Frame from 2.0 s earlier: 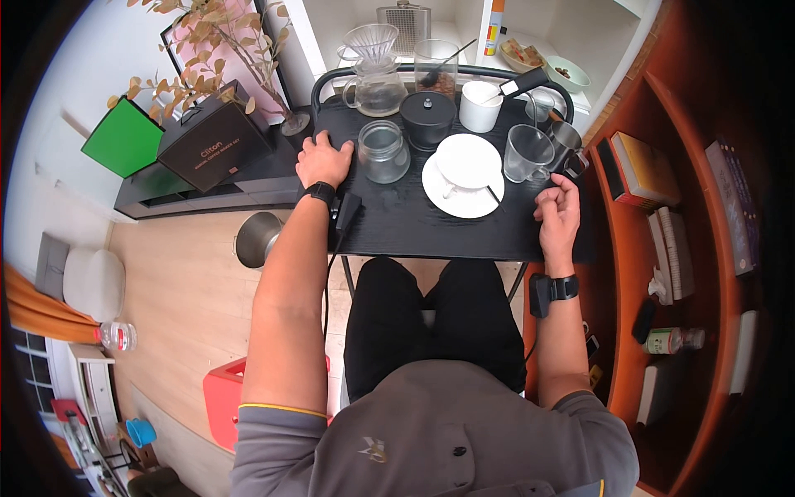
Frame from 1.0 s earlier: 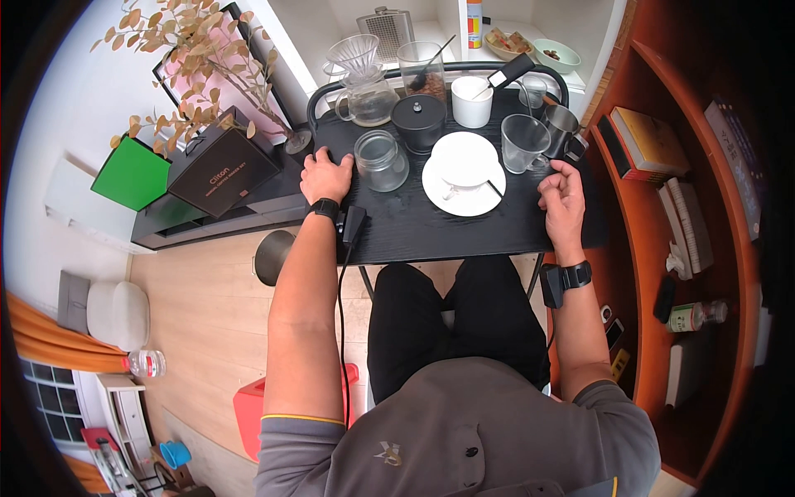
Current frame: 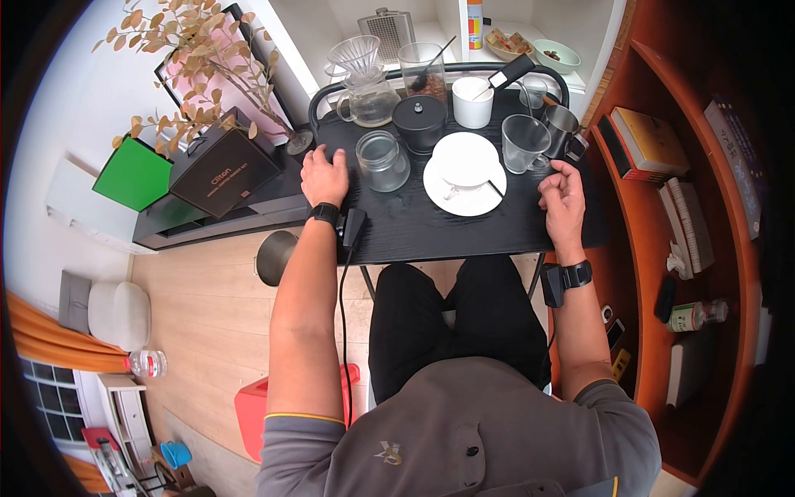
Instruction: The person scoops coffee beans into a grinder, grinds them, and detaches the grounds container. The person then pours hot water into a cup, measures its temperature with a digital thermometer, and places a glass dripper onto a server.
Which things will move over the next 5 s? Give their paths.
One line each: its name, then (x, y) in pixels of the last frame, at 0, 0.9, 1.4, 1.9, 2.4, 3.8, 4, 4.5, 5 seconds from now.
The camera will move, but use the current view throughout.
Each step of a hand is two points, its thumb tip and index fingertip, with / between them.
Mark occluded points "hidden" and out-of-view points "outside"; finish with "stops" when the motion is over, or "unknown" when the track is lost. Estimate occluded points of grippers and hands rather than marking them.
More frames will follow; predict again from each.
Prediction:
black coffee grinder body: (420, 121) (420, 121) (409, 116) (400, 83) (386, 105) (394, 103) stops
glass grounds jar: (383, 160) (388, 155) (387, 152) (396, 139) stops
left hand: (339, 152)/(321, 146) (405, 176)/(366, 133) (403, 173)/(369, 136) (412, 160)/(380, 127) (416, 154)/(389, 125) stops

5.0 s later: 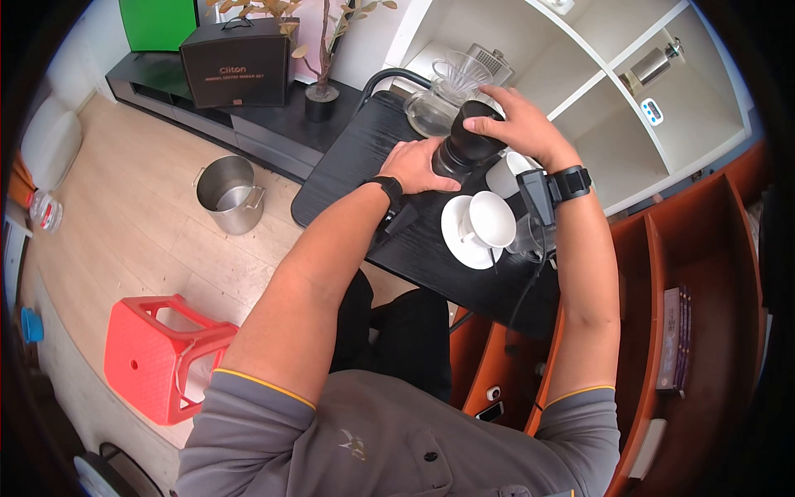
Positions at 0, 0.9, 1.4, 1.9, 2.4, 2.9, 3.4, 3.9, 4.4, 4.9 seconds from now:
black coffee grinder body: (472, 134) (472, 133) (471, 133) (470, 133) (471, 133) (478, 133) (489, 137) stops
glass grounds jar: (448, 164) (448, 163) (449, 163) (449, 163) (450, 163) (457, 166) (464, 172) (471, 178) stops
left hand: (457, 188)/(445, 143) (456, 187)/(444, 144) (456, 187)/(445, 144) (456, 187)/(446, 144) (456, 187)/(445, 145) (458, 188)/(449, 145) (457, 187)/(451, 142) (434, 145)/(431, 131) (421, 96)/(410, 93) (422, 113)/(409, 128)
right hand: (469, 120)/(490, 95) (466, 127)/(485, 96) (468, 136)/(476, 92) (472, 136)/(478, 93) (464, 128)/(491, 101) (482, 128)/(513, 109) (559, 267)/(568, 255) (520, 281)/(518, 276) stops

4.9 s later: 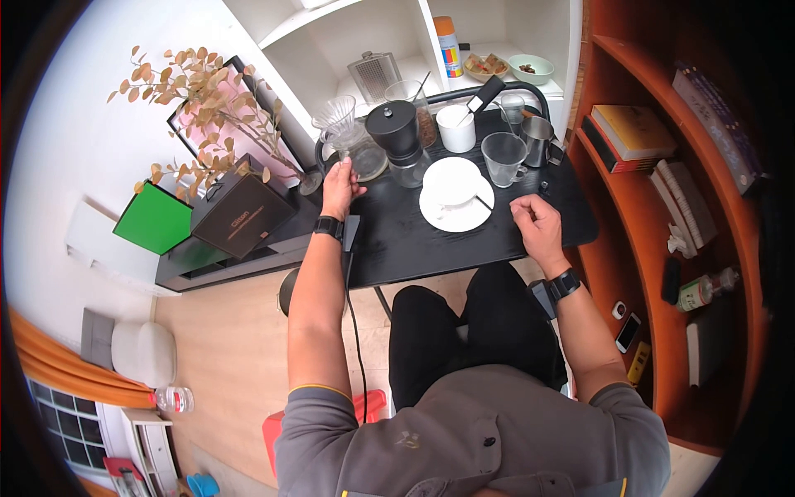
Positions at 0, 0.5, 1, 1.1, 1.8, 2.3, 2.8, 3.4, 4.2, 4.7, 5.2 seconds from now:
glass coffee server with handle: (361, 157) (362, 200) (370, 239) (370, 239) (383, 197) (404, 187) (414, 179) (423, 174) (442, 166) stops
clear ribbed cone dripper: (337, 121) (332, 164) (350, 191) (353, 189) (538, 178) (532, 200) (537, 199) (537, 200) (537, 200) hidden hidden
left hand: (347, 156)/(351, 172) (340, 204)/(346, 224) (344, 233)/(347, 255) (343, 233)/(346, 256) (364, 187)/(339, 210) (405, 174)/(370, 180) (422, 168)/(387, 167) (431, 167)/(400, 162) (445, 164)/(416, 159) stops
right hand: (516, 208)/(515, 209) (449, 226)/(447, 203) (360, 215)/(371, 193) (362, 211)/(377, 194) (531, 203)/(540, 197) (525, 228)/(536, 218) (524, 229)/(535, 220) unknown

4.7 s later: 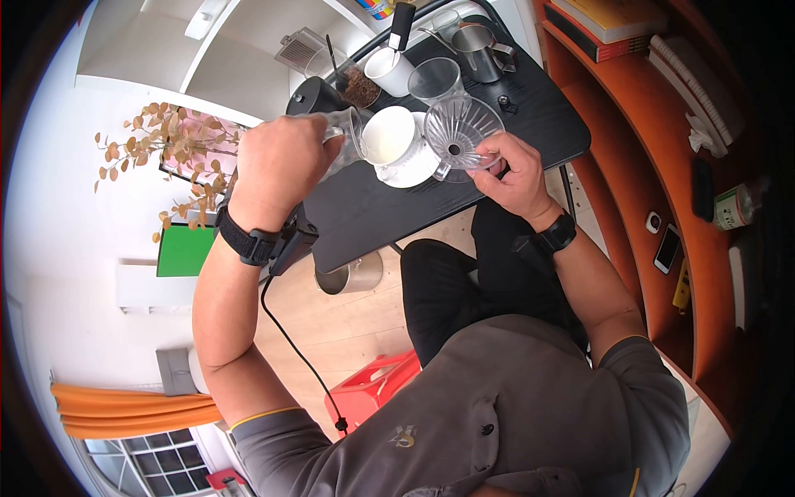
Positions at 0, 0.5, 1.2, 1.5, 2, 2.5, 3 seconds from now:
glass coffee server with handle: (342, 139) (342, 140) (339, 150) (320, 169) (327, 191) (326, 194) (329, 200)
clear ribbed cone dripper: hidden hidden hidden (461, 136) (467, 121) (295, 165) (273, 185)
left hand: (340, 138)/(307, 147) (340, 138)/(307, 147) (337, 142)/(303, 154) (298, 160)/(282, 184) (295, 205)/(307, 225) (305, 213)/(325, 225) (308, 213)/(328, 224)

